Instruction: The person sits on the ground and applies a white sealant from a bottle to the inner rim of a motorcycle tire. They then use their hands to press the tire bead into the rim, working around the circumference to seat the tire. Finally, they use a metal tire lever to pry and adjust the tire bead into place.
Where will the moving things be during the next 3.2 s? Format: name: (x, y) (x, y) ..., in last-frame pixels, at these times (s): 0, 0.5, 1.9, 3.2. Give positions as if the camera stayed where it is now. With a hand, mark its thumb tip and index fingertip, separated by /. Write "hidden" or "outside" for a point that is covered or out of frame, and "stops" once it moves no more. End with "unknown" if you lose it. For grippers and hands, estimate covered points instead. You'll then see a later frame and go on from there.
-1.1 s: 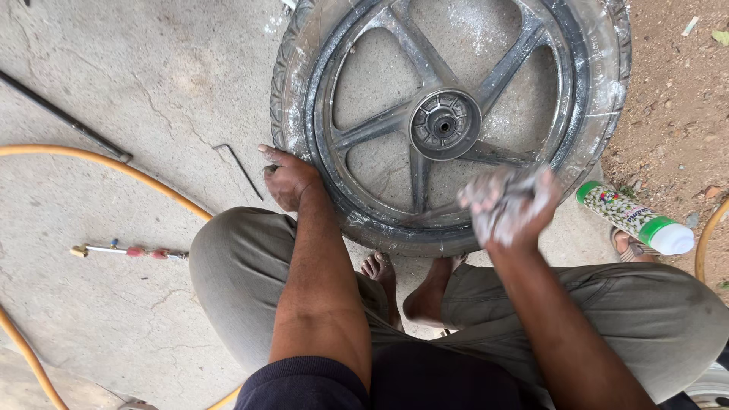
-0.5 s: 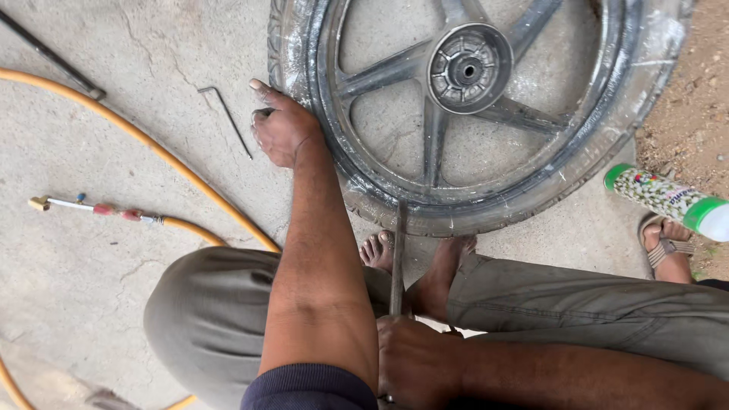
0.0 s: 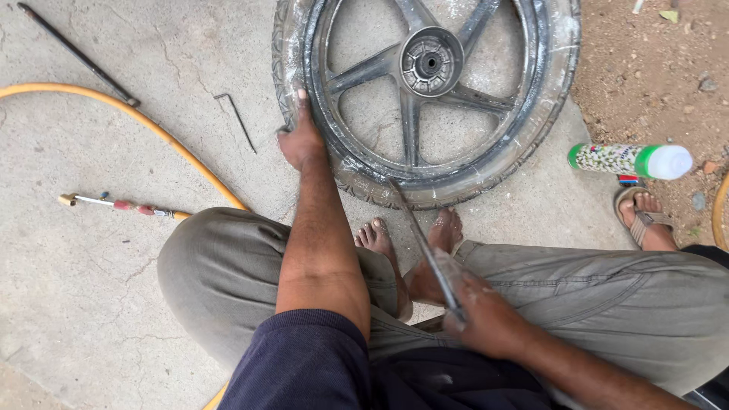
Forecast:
silver metal tire lever: (427, 251) (435, 218) (488, 149) (466, 247)
left hand: (305, 98)/(286, 130) (323, 122)/(308, 131) (318, 106)/(318, 107) (315, 98)/(318, 97)
right hand: (449, 309)/(441, 258) (459, 256)/(463, 259) (523, 116)/(546, 115) (489, 306)/(495, 297)

